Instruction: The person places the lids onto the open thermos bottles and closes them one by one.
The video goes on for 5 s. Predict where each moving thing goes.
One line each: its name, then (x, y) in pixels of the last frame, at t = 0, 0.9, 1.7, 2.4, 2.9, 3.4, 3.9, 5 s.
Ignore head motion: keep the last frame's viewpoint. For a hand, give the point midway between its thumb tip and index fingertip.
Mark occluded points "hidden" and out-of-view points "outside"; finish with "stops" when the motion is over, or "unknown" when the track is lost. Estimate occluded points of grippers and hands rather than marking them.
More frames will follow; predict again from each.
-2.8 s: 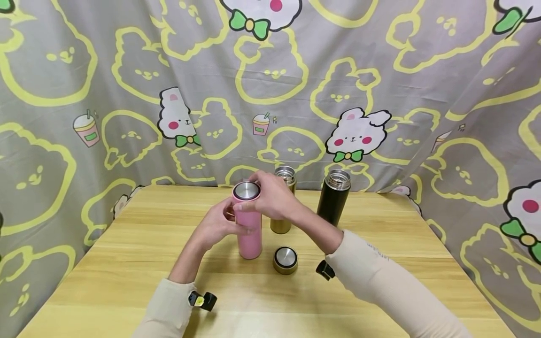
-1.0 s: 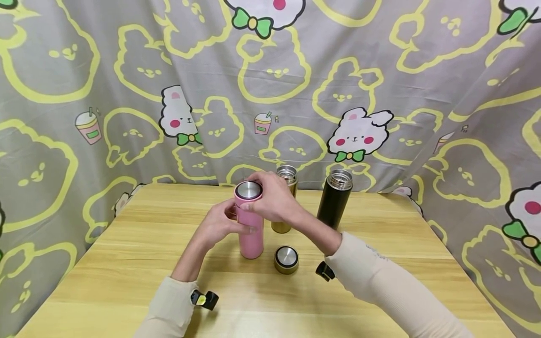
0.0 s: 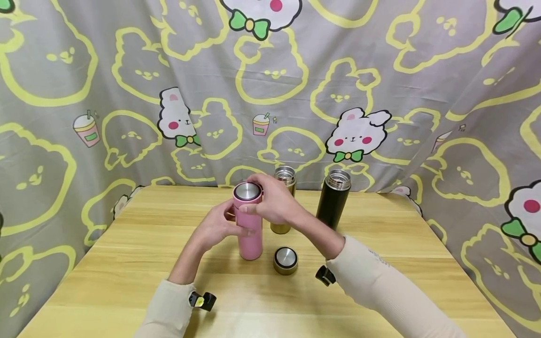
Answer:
pink thermos bottle: (249, 232) (241, 224) (184, 203) (177, 208) stops
pink lid with steel top: (248, 195) (237, 188) (170, 172) (165, 175) stops
left hand: (251, 219) (242, 211) (182, 192) (174, 194) (165, 194) (172, 221) (207, 223) (241, 220)
right hand: (242, 196) (250, 189) (264, 202) (268, 211) (268, 216) (272, 223) (275, 236) (279, 262)

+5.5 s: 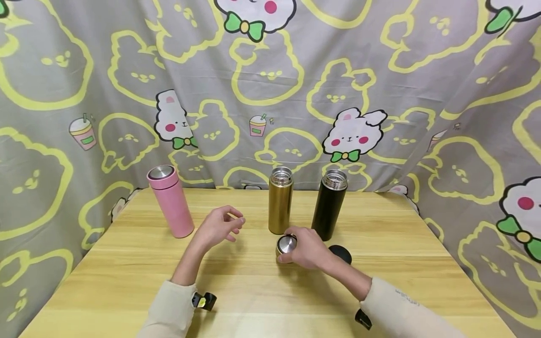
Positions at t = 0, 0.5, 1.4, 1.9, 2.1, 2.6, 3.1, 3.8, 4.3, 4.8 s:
gold thermos bottle: (280, 202) (280, 202) (280, 202) (280, 202) (279, 202) (275, 214) (275, 222) stops
gold lid with steel top: (287, 248) (297, 240) (300, 240) (300, 240) (300, 239) (302, 240) (302, 240) (307, 218) (307, 197) (301, 181)
left hand: (243, 220) (255, 217) (282, 193) (284, 195) (283, 196) (279, 207) (279, 219) stops
right hand: (281, 251) (292, 240) (295, 240) (296, 241) (295, 240) (297, 240) (297, 240) (300, 217) (300, 196) (295, 179)

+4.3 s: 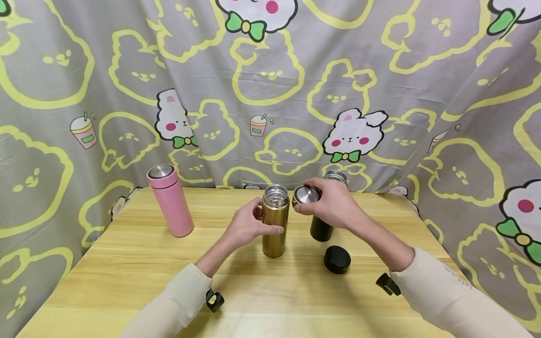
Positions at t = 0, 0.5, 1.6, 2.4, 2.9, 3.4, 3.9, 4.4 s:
gold lid with steel top: (307, 198) (301, 182) (275, 191) stops
right hand: (300, 196) (295, 179) (268, 189) (269, 189) (269, 188) (275, 191) stops

